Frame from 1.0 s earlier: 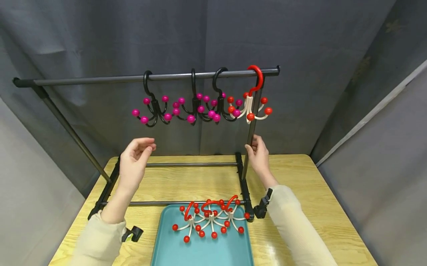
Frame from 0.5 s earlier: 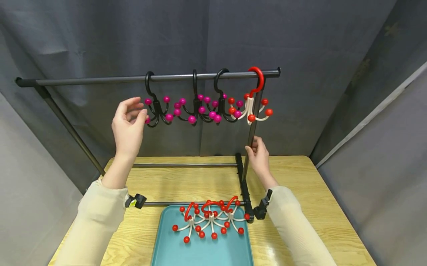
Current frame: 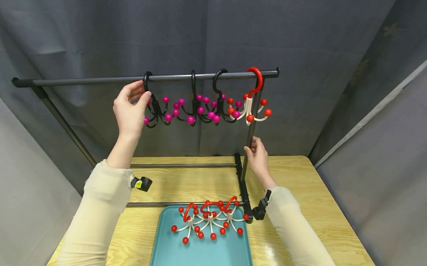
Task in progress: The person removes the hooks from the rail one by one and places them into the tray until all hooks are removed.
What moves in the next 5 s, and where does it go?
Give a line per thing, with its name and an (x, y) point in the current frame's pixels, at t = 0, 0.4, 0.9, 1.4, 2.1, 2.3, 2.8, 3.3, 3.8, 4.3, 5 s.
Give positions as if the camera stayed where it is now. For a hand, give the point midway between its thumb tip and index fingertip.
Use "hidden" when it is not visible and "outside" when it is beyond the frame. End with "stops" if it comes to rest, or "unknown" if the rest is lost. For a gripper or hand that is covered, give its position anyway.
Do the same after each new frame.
black multi-prong hook with magenta balls: (155, 106) (155, 106) (153, 103) (147, 99) (137, 122) (136, 132) (137, 155) (143, 177) (154, 196) (165, 208) (173, 218)
left hand: (155, 87) (156, 86) (152, 83) (144, 79) (129, 102) (130, 113) (132, 138) (140, 163) (153, 184) (166, 198) (176, 209)

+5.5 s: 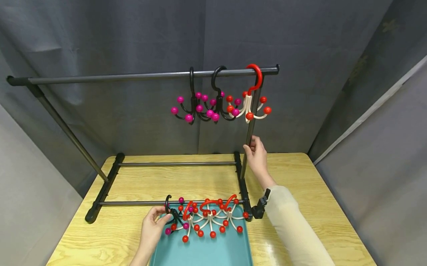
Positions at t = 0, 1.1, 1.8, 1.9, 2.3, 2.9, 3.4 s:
left hand: (177, 209) (175, 201) (181, 174) (185, 170) (193, 150) (189, 111) (194, 89)

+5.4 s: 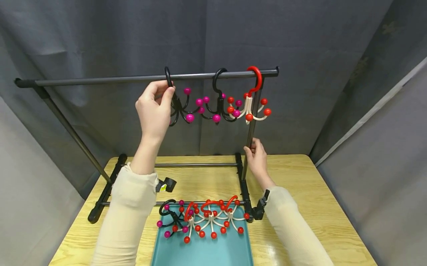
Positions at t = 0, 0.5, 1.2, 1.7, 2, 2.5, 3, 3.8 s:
black multi-prong hook with magenta balls: (176, 103) (175, 121) (188, 152) (199, 172) (205, 183) (216, 209) (226, 228) (233, 241)
left hand: (181, 86) (179, 107) (192, 140) (203, 161) (211, 174) (221, 198) (231, 219) (240, 236)

